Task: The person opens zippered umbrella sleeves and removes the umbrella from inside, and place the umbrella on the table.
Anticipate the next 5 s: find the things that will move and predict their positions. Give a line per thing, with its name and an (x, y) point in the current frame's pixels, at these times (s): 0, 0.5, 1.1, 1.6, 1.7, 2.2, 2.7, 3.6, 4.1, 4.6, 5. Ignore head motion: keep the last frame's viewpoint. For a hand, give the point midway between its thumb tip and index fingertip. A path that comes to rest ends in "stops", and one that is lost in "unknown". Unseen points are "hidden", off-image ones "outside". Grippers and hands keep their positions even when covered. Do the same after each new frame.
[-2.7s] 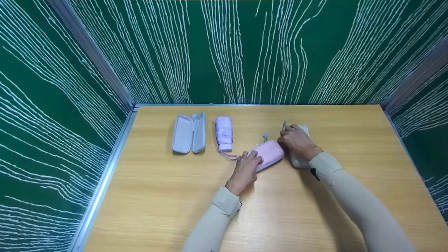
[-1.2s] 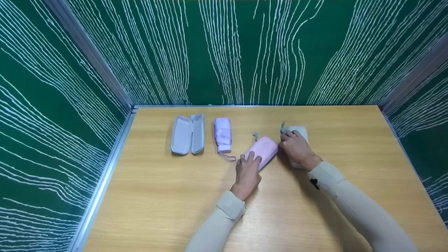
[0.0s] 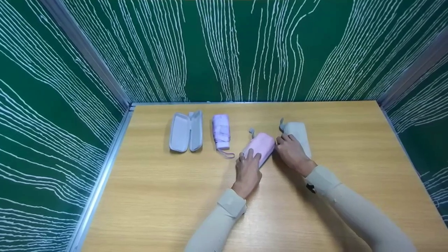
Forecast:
right hand: (287, 144) (285, 145) (282, 150) (279, 154) (279, 154) (278, 154) (279, 155) (279, 158) (280, 160) (281, 164) (281, 165)

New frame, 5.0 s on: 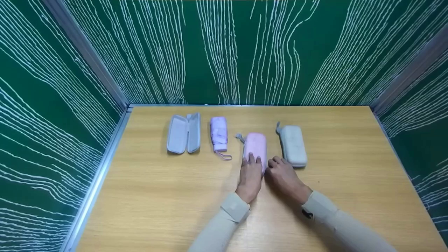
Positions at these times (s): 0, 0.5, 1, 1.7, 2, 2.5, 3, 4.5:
left hand: (266, 161) (266, 160) (265, 162) (268, 161) (269, 161) (269, 159) (270, 160) (278, 160)

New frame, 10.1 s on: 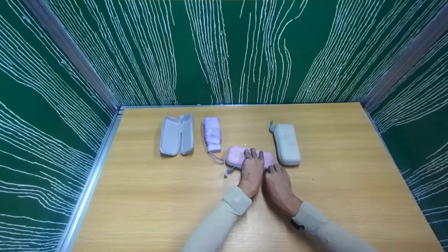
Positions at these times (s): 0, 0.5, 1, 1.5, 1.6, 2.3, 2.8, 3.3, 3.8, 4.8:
left hand: (269, 156) (261, 157) (260, 158) (260, 157) (260, 156) (260, 155) (260, 156) (259, 156) (260, 155) (260, 159)
right hand: (277, 172) (279, 173) (279, 173) (274, 172) (273, 172) (268, 170) (265, 170) (262, 169) (259, 169) (268, 162)

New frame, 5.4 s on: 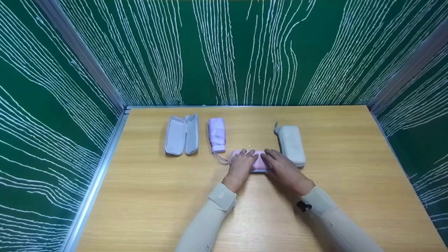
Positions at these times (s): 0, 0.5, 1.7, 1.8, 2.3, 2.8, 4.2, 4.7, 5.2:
right hand: (273, 161) (273, 160) (273, 159) (273, 161) (273, 163) (273, 165) (270, 167) stops

